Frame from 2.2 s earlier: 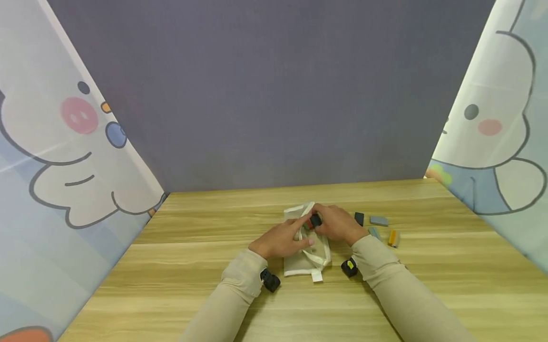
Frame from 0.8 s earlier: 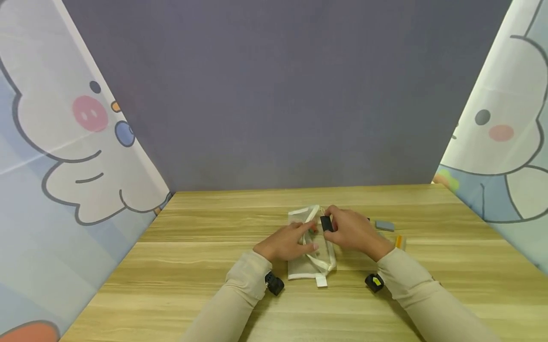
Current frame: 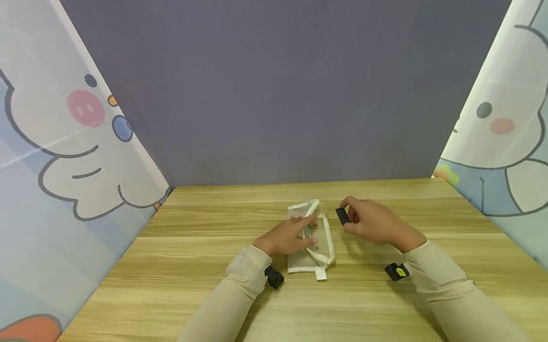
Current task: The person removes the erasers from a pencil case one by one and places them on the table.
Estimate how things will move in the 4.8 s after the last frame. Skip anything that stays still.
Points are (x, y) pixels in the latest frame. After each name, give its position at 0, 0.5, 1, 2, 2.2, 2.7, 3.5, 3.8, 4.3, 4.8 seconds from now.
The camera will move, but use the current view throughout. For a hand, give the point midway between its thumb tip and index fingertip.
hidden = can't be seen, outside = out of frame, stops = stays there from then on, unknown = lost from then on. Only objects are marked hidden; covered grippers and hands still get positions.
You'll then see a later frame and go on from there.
black eraser: (342, 216) (351, 216) (353, 218) (364, 220) (365, 223) (365, 231) (365, 236) (366, 237) stops
right hand: (344, 220) (353, 220) (356, 221) (367, 224) (368, 227) (368, 237) (369, 241) (369, 241) (367, 240) (363, 234)

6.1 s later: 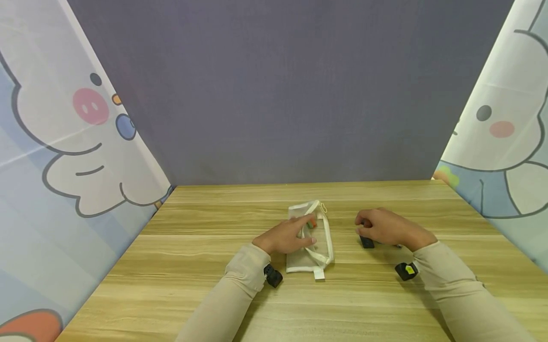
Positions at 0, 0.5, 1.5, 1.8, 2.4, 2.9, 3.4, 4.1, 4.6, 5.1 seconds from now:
left hand: (318, 232) (317, 235) (310, 226) (309, 226) (310, 227) (312, 227) (311, 224) (314, 224) stops
right hand: (359, 231) (356, 231) (337, 226) (327, 225) (316, 222) (313, 219) (310, 221) (310, 221) (312, 225) (313, 226)

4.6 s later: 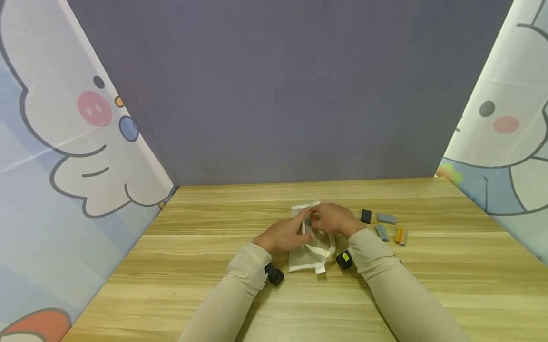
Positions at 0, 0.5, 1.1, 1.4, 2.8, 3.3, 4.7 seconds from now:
green and orange eraser: (312, 221) (311, 221) (312, 219) (314, 219) (325, 217) (331, 214) (347, 223)
right hand: (312, 224) (314, 226) (315, 227) (315, 224) (324, 221) (331, 219) (347, 232)

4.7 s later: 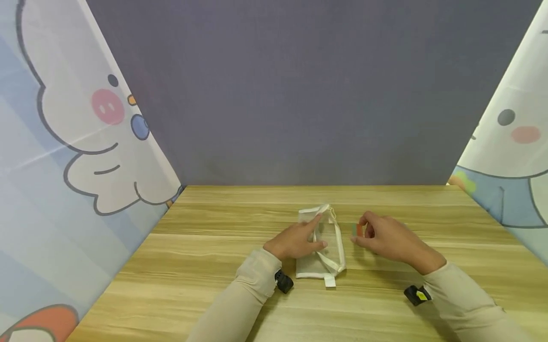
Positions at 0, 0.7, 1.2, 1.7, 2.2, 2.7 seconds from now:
green and orange eraser: (358, 230) (363, 246) (369, 259) (374, 261) stops
right hand: (359, 239) (364, 255) (376, 271) (381, 274) (379, 269) (372, 249)

